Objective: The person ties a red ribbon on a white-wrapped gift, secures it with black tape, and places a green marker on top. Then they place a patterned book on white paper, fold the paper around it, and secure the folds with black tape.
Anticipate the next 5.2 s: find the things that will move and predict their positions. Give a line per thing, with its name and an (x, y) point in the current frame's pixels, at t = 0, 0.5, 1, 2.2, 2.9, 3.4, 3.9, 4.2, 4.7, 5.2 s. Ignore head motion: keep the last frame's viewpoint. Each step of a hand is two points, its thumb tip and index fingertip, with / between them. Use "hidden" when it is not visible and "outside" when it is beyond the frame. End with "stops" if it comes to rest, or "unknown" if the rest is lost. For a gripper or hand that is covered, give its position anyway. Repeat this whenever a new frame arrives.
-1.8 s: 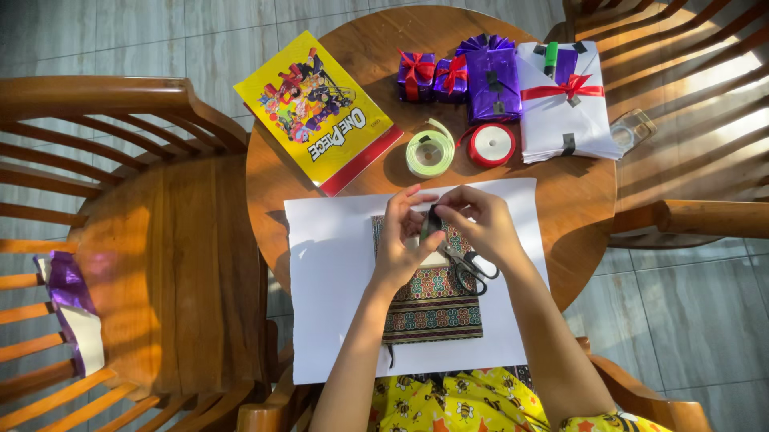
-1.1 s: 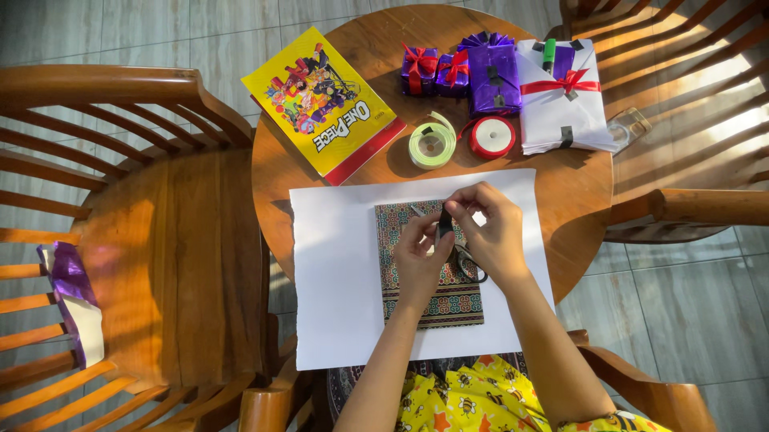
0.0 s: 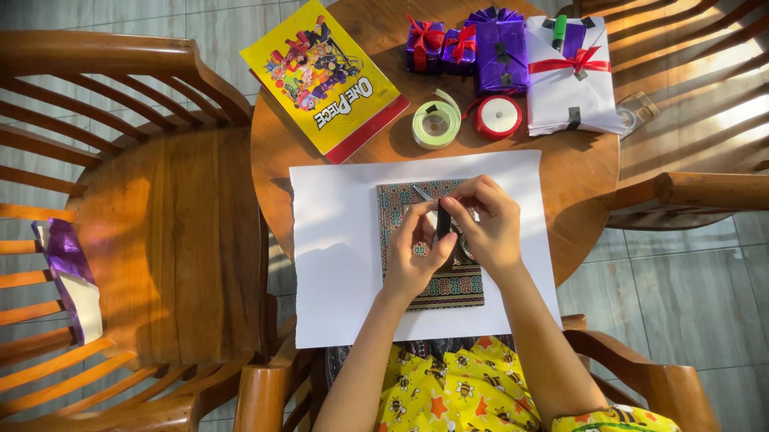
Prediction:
black-handled scissors: (445, 217) (445, 217) (476, 217) (475, 243) (478, 241) (464, 231) (459, 234) stops
black tape strip: (442, 221) (430, 218) (415, 212) (422, 231) (422, 228) (423, 231) (446, 229) (448, 226) (424, 212) (428, 188)
small black tape piece: hidden hidden hidden hidden hidden (421, 191) (454, 192) (462, 186) (434, 121) (436, 128)
left hand: (454, 236)/(442, 206) (441, 233)/(430, 207) (430, 229)/(413, 201) (435, 260)/(424, 219) (433, 254)/(422, 214) (438, 247)/(415, 194) (463, 245)/(449, 188) (461, 245)/(453, 185) (438, 220)/(424, 182) (453, 197)/(439, 154)
right hand: (446, 201)/(451, 200) (474, 225)/(482, 214) (478, 241)/(480, 229) (495, 266)/(503, 253) (495, 258)/(505, 249) (483, 251)/(490, 233) (466, 195)/(464, 183) (474, 179)/(475, 173) (429, 141)/(441, 108) (440, 132)/(446, 120)

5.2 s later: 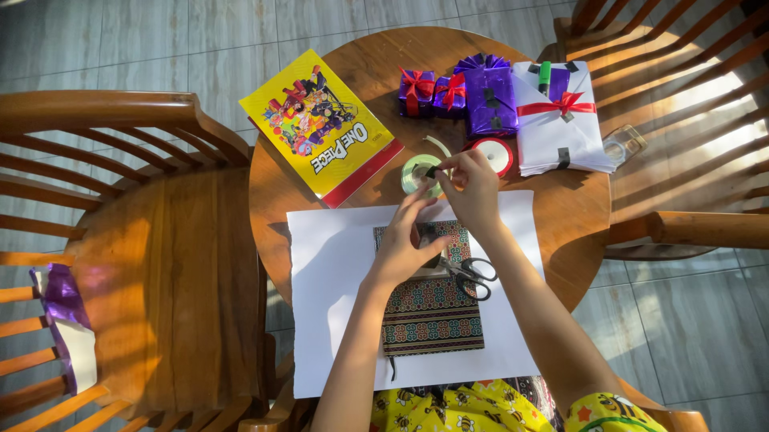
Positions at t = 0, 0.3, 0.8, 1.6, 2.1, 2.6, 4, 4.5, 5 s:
black-handled scissors: (458, 271) (458, 271) (458, 271) (458, 271) (458, 271) (458, 271) (458, 271) (462, 264) (475, 288)
black tape strip: (427, 233) (433, 231) (431, 232) (435, 239) (439, 261) (443, 265) (444, 269) (414, 262) (417, 274)
left hand: (452, 241)/(436, 199) (458, 234)/(438, 196) (456, 233)/(437, 196) (455, 255)/(427, 198) (455, 275)/(427, 224) (452, 273)/(438, 255) (453, 287)/(442, 259) (426, 282)/(409, 252) (432, 301)/(417, 261)
right hand: (436, 175)/(441, 164) (432, 169)/(439, 162) (432, 166)/(435, 157) (446, 208)/(442, 196) (447, 251)/(450, 248) (448, 255)/(453, 252) (483, 253)/(489, 237) (477, 287)/(482, 276) (499, 322)/(494, 293)

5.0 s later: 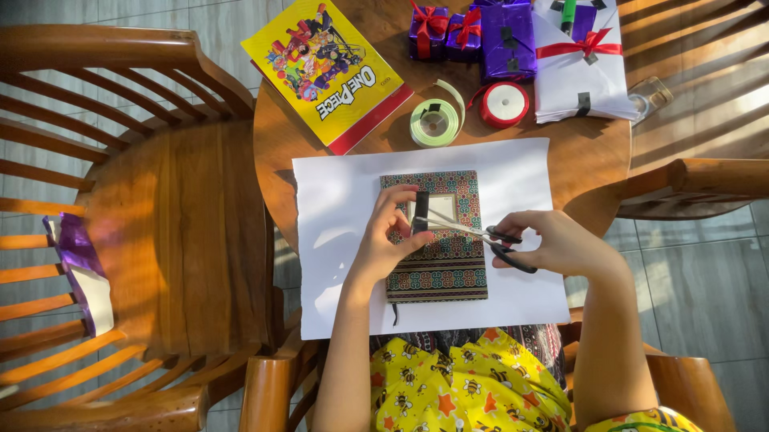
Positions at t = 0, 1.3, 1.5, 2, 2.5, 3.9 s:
black-handled scissors: (478, 234) (476, 230) (478, 230) (463, 221) stops
black tape strip: (421, 212) (420, 219) (419, 228) (439, 221) (458, 217) (419, 186)
small black tape piece: hidden hidden (424, 201) (442, 182) (466, 185) (434, 117)
left hand: (434, 239)/(421, 199) (428, 247)/(419, 210) (429, 248)/(418, 202) (450, 238)/(436, 184) (468, 236)/(463, 184) (430, 191)/(418, 161)
right hand: (501, 261)/(497, 235) (497, 247)/(498, 239) (498, 245)/(503, 239) (483, 231)/(484, 219) (480, 178)/(485, 171) (426, 136)/(439, 95)

